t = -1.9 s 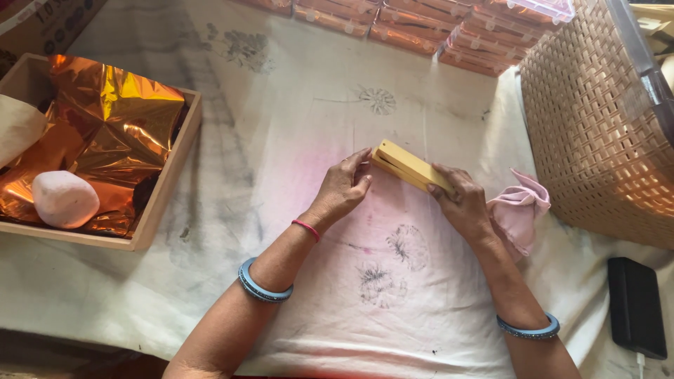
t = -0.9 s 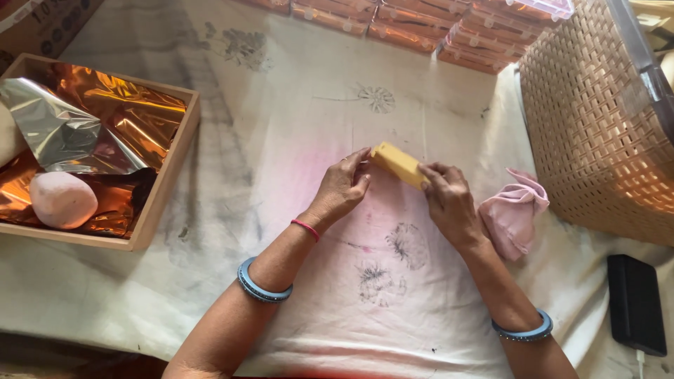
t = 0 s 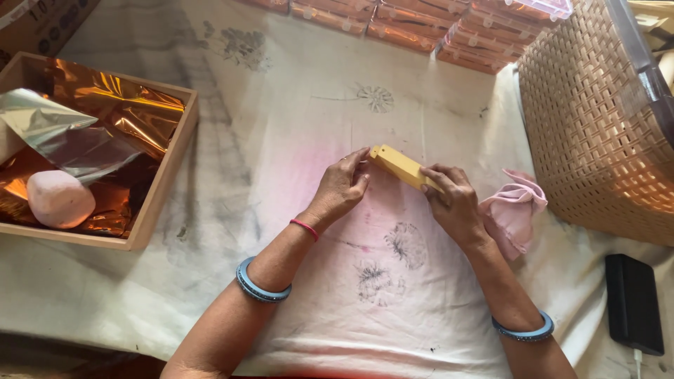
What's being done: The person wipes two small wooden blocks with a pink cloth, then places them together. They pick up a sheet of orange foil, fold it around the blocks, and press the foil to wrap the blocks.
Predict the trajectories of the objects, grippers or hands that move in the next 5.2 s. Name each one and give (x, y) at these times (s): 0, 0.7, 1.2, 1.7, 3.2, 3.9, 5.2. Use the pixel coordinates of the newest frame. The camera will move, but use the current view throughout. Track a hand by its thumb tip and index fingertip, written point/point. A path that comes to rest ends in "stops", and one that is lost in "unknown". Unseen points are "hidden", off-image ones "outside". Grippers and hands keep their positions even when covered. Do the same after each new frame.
right hand: (426, 185)/(424, 166) (418, 185)/(417, 165) (418, 185)/(416, 163) (418, 185)/(417, 163) (423, 195)/(433, 164) (482, 158)/(470, 154) (464, 166)/(457, 169)

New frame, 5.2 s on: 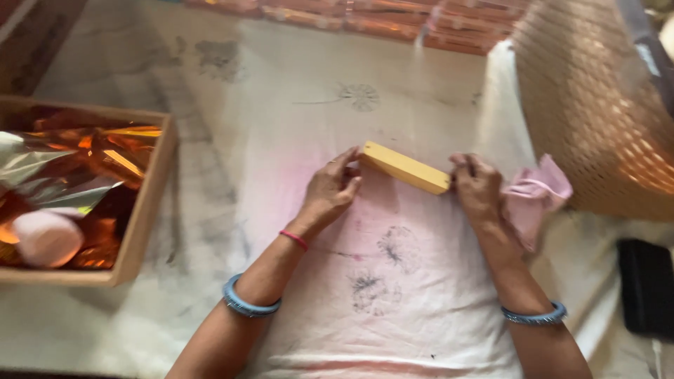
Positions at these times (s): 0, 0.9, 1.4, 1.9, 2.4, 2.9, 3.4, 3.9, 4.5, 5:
orange and silver foil sheet: hidden (70, 181) (80, 162) (93, 162) (61, 146) (52, 136) (66, 151) outside (246, 153) (353, 165)
left hand: (358, 178)/(356, 147) (105, 210)/(81, 180) (92, 205)/(89, 183) (75, 171)/(81, 160) (77, 158)/(65, 173) (91, 142)/(94, 149) (45, 148)/(48, 156) outside (295, 172)/(298, 159) (348, 206)/(355, 190)
right hand: (458, 158)/(452, 162) (445, 158)/(441, 164) (454, 147)/(451, 145) (126, 181)/(107, 144) (112, 155)/(122, 146) (119, 147)/(124, 151) (113, 150)/(117, 144) (113, 164)/(102, 141) (317, 175)/(317, 158) (381, 195)/(386, 171)

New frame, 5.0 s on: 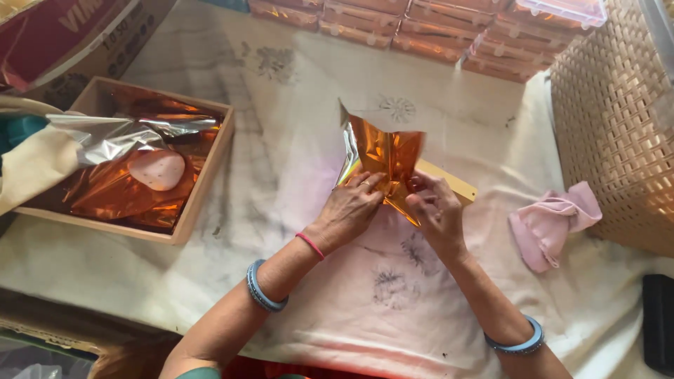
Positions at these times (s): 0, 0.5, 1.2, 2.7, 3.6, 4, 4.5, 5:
orange and silver foil sheet: (383, 163) (384, 160) (395, 196) (394, 199) (402, 222) (399, 207) (395, 201) (389, 169)
left hand: (374, 202)/(382, 188) (368, 197)/(374, 176) (372, 185)/(383, 189) (361, 177)/(387, 173) (379, 197)/(404, 193) (378, 194)/(401, 192) (376, 191)/(390, 194) (343, 170)/(343, 174)
right hand: (408, 194)/(415, 171) (426, 189)/(423, 189) (465, 182)/(437, 162) (412, 212)/(395, 203) (426, 206)/(399, 192) (419, 204)/(395, 196) (419, 199)/(413, 178) (404, 204)/(421, 169)

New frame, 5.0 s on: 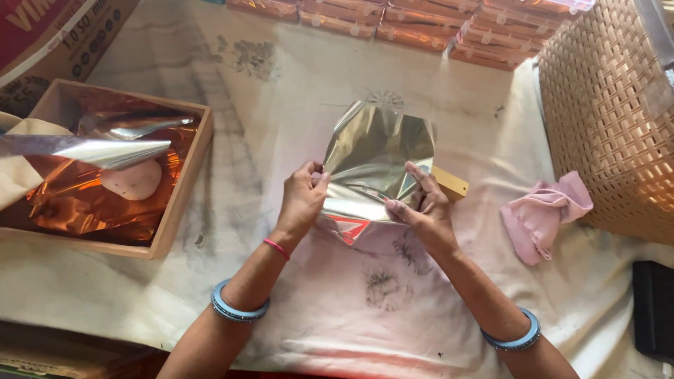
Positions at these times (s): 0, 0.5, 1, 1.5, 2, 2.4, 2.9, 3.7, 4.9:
small wooden block: (448, 180) (448, 180) (448, 180) (448, 180) (448, 180) (448, 180) (448, 180) (432, 169) (425, 161)
small wooden block: (448, 191) (448, 191) (448, 191) (448, 191) (448, 191) (448, 191) (448, 191) (428, 179) (420, 170)
orange and silver foil sheet: (374, 168) (368, 188) (375, 189) (368, 186) (376, 185) (378, 167) (365, 183) (365, 192) (364, 192)
left hand: (328, 171)/(327, 175) (331, 162)/(333, 142) (367, 165)/(375, 155) (363, 165)/(371, 156) (375, 185)/(383, 172) (374, 176)/(383, 175) (390, 201)/(384, 177) (393, 213)/(402, 171) (387, 206)/(405, 178)
right hand: (391, 205)/(407, 168) (378, 216)/(389, 177) (379, 224)/(388, 168) (394, 221)/(383, 195) (414, 226)/(393, 209) (403, 221)/(393, 211) (349, 307)/(330, 290) (438, 187)/(445, 158) (434, 183)/(443, 151)

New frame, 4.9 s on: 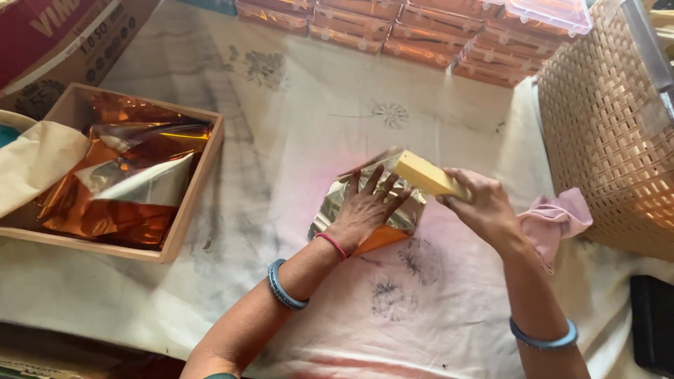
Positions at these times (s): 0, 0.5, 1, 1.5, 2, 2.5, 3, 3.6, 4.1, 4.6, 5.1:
small wooden block: (432, 174) (407, 165) (387, 163) (383, 166) (389, 171) (389, 171) (389, 171) (380, 173) (383, 174) (380, 170) (377, 170)
small wooden block: (427, 183) (402, 175) (382, 173) (377, 176) (384, 182) (384, 182) (384, 182) (375, 183) (379, 184) (376, 183) (372, 182)
orange and silver foil sheet: (369, 202) (367, 197) (368, 198) (366, 200) (365, 200) (366, 200) (365, 198) (361, 200) (367, 221) (370, 219) (368, 214)
left hand: (391, 217)/(410, 189) (386, 217)/(406, 190) (399, 247)/(403, 202) (393, 244)/(395, 204) (399, 247)/(401, 206) (403, 252)/(399, 204) (402, 252)/(400, 205) (394, 246)/(397, 212) (370, 183)/(382, 171) (350, 151)/(345, 137) (350, 154)/(348, 142)
right hand: (439, 195)/(448, 164) (418, 186)/(421, 160) (396, 185)/(403, 156) (392, 188)/(399, 162) (403, 171)/(412, 149) (416, 166)/(424, 150) (413, 166)/(414, 160) (397, 193)/(398, 177) stops

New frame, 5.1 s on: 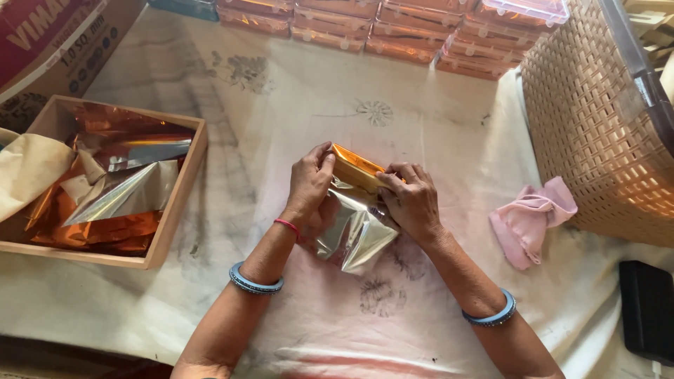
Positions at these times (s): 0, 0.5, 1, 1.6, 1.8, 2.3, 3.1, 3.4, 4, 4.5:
small wooden block: (359, 168) (372, 175) stops
small wooden block: (356, 181) (371, 185) stops
orange and silver foil sheet: (353, 213) (359, 215) (358, 213) (357, 212) (358, 211) (357, 212) (358, 213) (358, 212) (365, 195) (365, 196)
left hand: (332, 154)/(330, 142) (359, 177)/(362, 161) (352, 179)/(363, 160) stops
right hand: (382, 190)/(379, 175) (384, 191)/(380, 175) (415, 169)/(419, 158) (400, 195)/(406, 192) (411, 185)/(416, 183) (407, 185)/(411, 182) (411, 187)/(411, 181) (409, 186)/(409, 180) (417, 173)/(418, 168) (403, 181)/(406, 171)

